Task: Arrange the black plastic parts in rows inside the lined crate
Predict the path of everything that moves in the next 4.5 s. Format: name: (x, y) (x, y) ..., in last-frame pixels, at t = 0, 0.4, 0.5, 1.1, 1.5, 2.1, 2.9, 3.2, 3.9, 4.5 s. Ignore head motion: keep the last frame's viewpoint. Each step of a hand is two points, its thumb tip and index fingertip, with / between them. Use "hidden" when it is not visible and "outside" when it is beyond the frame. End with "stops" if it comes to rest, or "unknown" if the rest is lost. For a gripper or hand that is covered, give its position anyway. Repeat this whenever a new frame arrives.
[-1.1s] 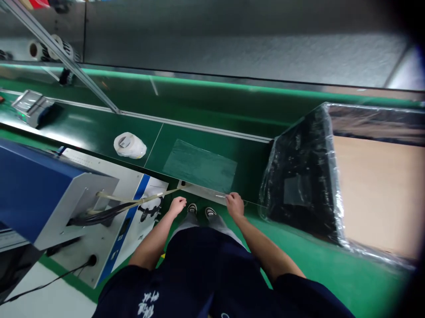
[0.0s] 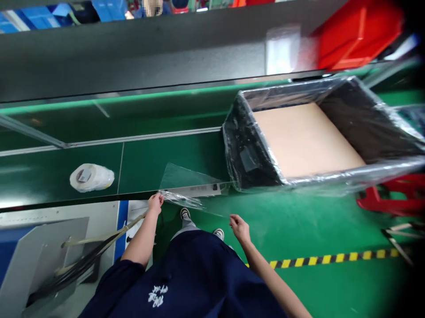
clear plastic film sheet: (193, 194) (237, 226) (256, 235) (362, 269) outside outside outside outside outside outside
left hand: (161, 192)/(159, 195) (198, 201)/(195, 202) (215, 204)/(211, 205) (343, 211)/(335, 209) outside outside outside outside outside outside
right hand: (231, 218)/(229, 217) (276, 260)/(270, 256) (296, 277)/(287, 271) outside outside outside outside outside outside outside

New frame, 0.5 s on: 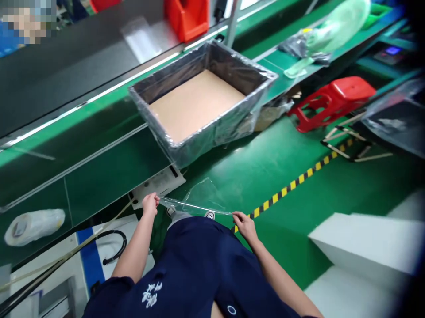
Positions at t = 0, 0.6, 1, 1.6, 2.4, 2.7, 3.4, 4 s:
clear plastic film sheet: (197, 200) (269, 183) (337, 145) (408, 83) outside outside outside outside
left hand: (156, 192)/(154, 195) (242, 148)/(238, 150) (321, 97)/(313, 101) (388, 40)/(379, 44) outside outside outside outside
right hand: (234, 215)/(231, 214) (314, 216)/(306, 216) (381, 182)/(369, 184) outside outside outside outside outside

